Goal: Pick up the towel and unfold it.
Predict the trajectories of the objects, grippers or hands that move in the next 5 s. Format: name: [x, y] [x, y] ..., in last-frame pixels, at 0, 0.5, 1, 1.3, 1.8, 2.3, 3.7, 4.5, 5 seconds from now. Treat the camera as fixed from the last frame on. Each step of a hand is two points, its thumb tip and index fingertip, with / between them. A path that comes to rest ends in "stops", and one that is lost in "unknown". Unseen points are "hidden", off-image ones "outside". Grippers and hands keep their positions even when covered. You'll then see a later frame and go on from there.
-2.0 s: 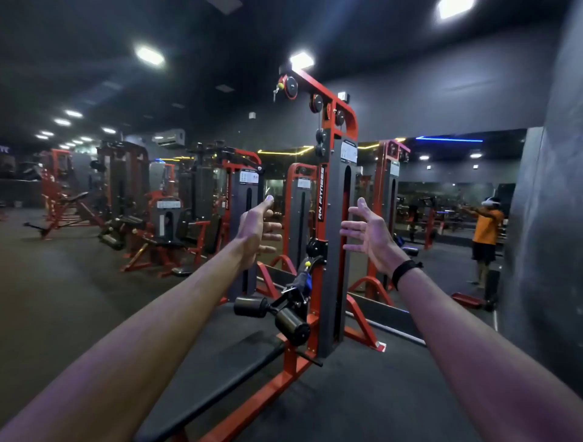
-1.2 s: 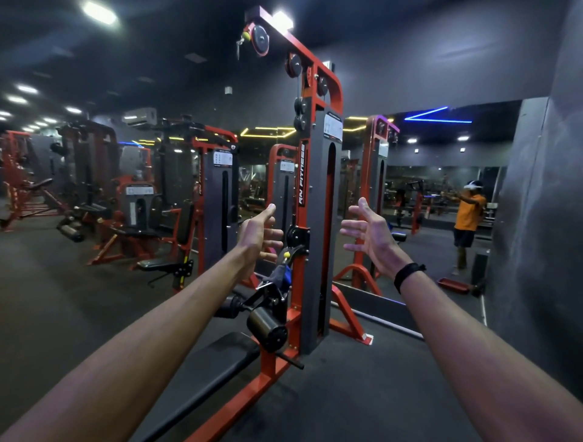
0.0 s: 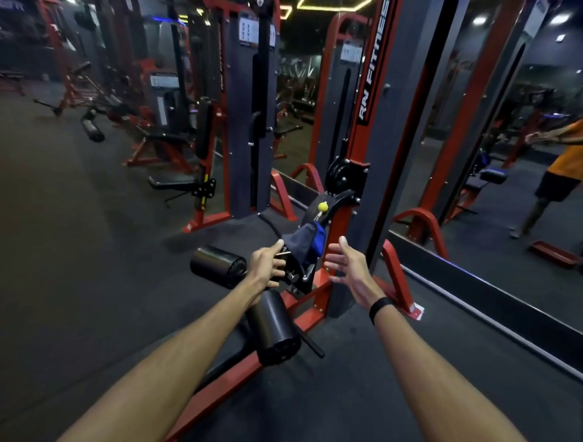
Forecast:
dark blue towel: [305, 242] [305, 242] [302, 242] [299, 242] [290, 238] [313, 207] [135, 309] [53, 316] [69, 306]
left hand: [282, 241]/[284, 255] [298, 229]/[300, 235] [287, 234]/[288, 239] [284, 238]/[283, 236] [304, 195]/[296, 191] [284, 182]/[285, 181] [65, 201]/[79, 209] outside outside
right hand: [340, 239]/[326, 249] [325, 229]/[319, 236] [306, 229]/[304, 230] [303, 228]/[302, 226] [309, 183]/[301, 173] [340, 166]/[342, 163] [124, 268]/[150, 268] [28, 289]/[48, 275] [76, 270]/[62, 253]

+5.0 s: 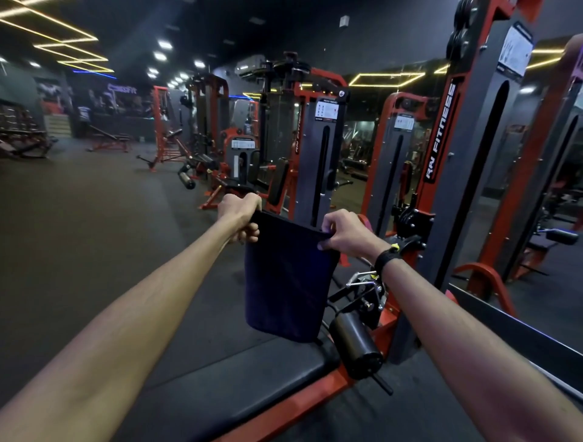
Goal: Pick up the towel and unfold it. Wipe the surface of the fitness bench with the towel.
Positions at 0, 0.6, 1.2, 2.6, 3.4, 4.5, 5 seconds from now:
dark blue towel: [289, 276] [297, 299] [297, 202] [292, 225] [257, 251] [179, 338] [149, 405]
left hand: [257, 211]/[255, 217] [254, 249]/[253, 248] [267, 190]/[259, 192] [250, 191]/[248, 197] [206, 254]/[215, 239] [142, 362]/[132, 338] [120, 417]/[75, 436]
right hand: [320, 249]/[329, 237] [332, 264]/[336, 256] [324, 197]/[322, 194] [330, 202]/[325, 204] [288, 257]/[290, 241] [219, 333]/[198, 332] [174, 375]/[167, 378]

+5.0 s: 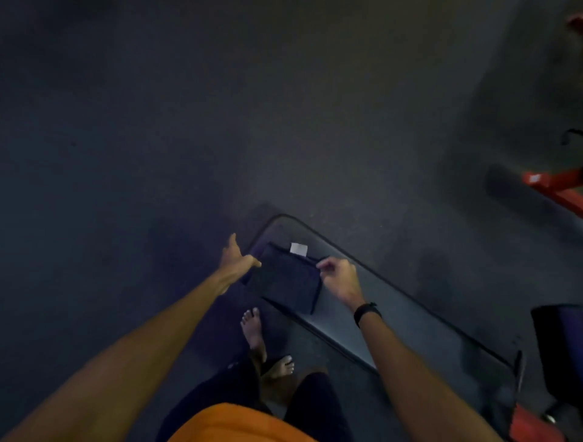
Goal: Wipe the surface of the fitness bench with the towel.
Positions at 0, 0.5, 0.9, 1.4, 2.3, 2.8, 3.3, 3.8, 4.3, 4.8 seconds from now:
dark blue towel: [286, 278] [281, 276] [300, 261] [300, 272] [296, 226] [319, 240] [327, 266] [322, 241] [297, 226] [287, 222]
left hand: [259, 264]/[232, 235] [240, 260]/[230, 259] [232, 261]/[241, 263] [232, 263]/[244, 270] stops
right hand: [325, 276]/[318, 272] [264, 302]/[263, 266] [292, 265]/[292, 243] [292, 281]/[289, 261] [281, 221]/[286, 210] [306, 235]/[311, 222] [316, 269]/[316, 252] [309, 236]/[313, 224] [282, 222]/[285, 209] [270, 216]/[275, 203]

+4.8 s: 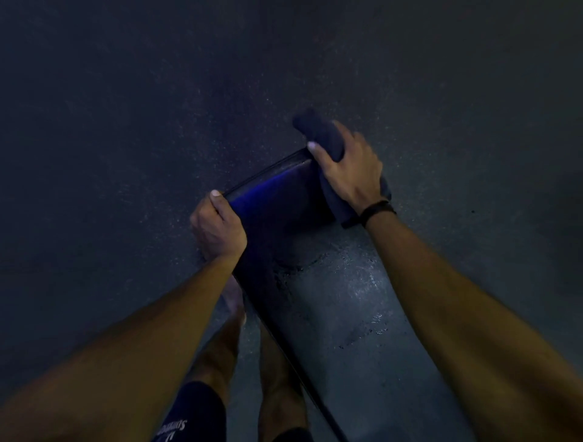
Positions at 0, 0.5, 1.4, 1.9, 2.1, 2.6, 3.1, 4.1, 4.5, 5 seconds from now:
dark blue towel: [337, 169] [353, 185] [266, 183] [271, 191] [305, 238] [282, 255] [288, 240] [289, 197] [279, 306] [289, 325]
left hand: [211, 193]/[223, 218] [211, 191]/[225, 213] [207, 195]/[223, 212] [207, 194]/[223, 208] [205, 192]/[223, 199] [205, 194]/[224, 201] [202, 193]/[222, 214] [167, 245]/[175, 226] [126, 266]/[146, 234] [133, 269]/[160, 239]
right hand: [314, 143]/[334, 121] [331, 161]/[344, 151] [215, 189]/[245, 175] [222, 190]/[248, 169] [282, 244]/[295, 205] [256, 255]/[270, 220] [263, 241]/[279, 208] [252, 187]/[266, 164] [260, 332]/[243, 312] [285, 359]/[259, 338]

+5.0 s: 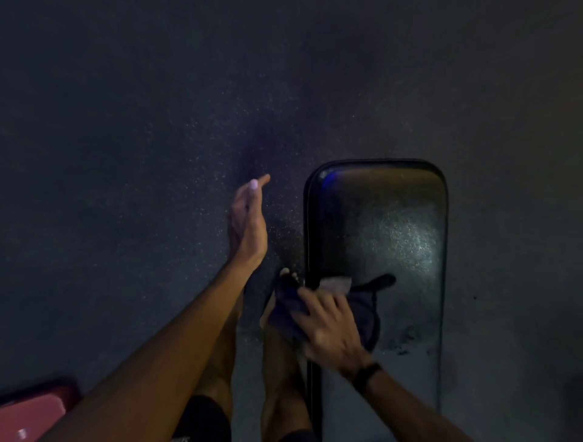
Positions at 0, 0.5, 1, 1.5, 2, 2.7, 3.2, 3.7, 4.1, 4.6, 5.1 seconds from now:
dark blue towel: [326, 312] [421, 284] [431, 241] [401, 233] [389, 273] [357, 234] [341, 361] [324, 344] [325, 249] [384, 279] [393, 353]
left hand: [252, 183]/[269, 174] [318, 185]/[317, 168] [347, 183]/[346, 159] [414, 180]/[415, 158] [488, 232]/[462, 230] [463, 263]/[437, 252] [460, 275]/[432, 246] [462, 280]/[436, 250] [459, 277]/[433, 244] [458, 276]/[432, 243] [455, 271]/[430, 240]
right hand: [308, 342]/[295, 310] [406, 263]/[432, 255] [424, 220]/[443, 212] [388, 209]/[413, 196] [389, 244]/[413, 251] [373, 221]/[370, 253] [364, 365]/[346, 385] [339, 360]/[316, 379] [341, 255]/[316, 278] [407, 269]/[406, 304] [419, 347]/[411, 374]

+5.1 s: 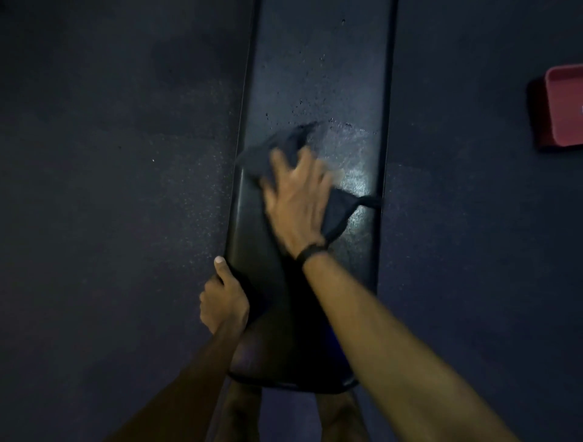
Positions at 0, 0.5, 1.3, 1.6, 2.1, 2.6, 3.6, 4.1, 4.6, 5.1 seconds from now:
dark blue towel: [299, 180] [374, 162] [301, 142] [358, 231] [339, 297] [337, 154] [323, 143] [255, 224] [277, 363] [270, 333]
left hand: [216, 258]/[227, 279] [219, 210]/[226, 237] [218, 213]/[227, 240] [216, 212]/[229, 241] [219, 213]/[227, 240] [219, 214]/[227, 241] [218, 212]/[236, 240] [171, 230]/[183, 228] [199, 233]/[212, 232] [190, 238]/[213, 242]
right hand: [269, 181]/[283, 154] [356, 140]/[378, 125] [274, 137]/[285, 110] [339, 228]/[346, 199] [314, 305]/[319, 264] [313, 149]/[324, 119] [301, 133]/[311, 110] [233, 226]/[232, 200] [264, 378]/[247, 347] [247, 342]/[246, 304]

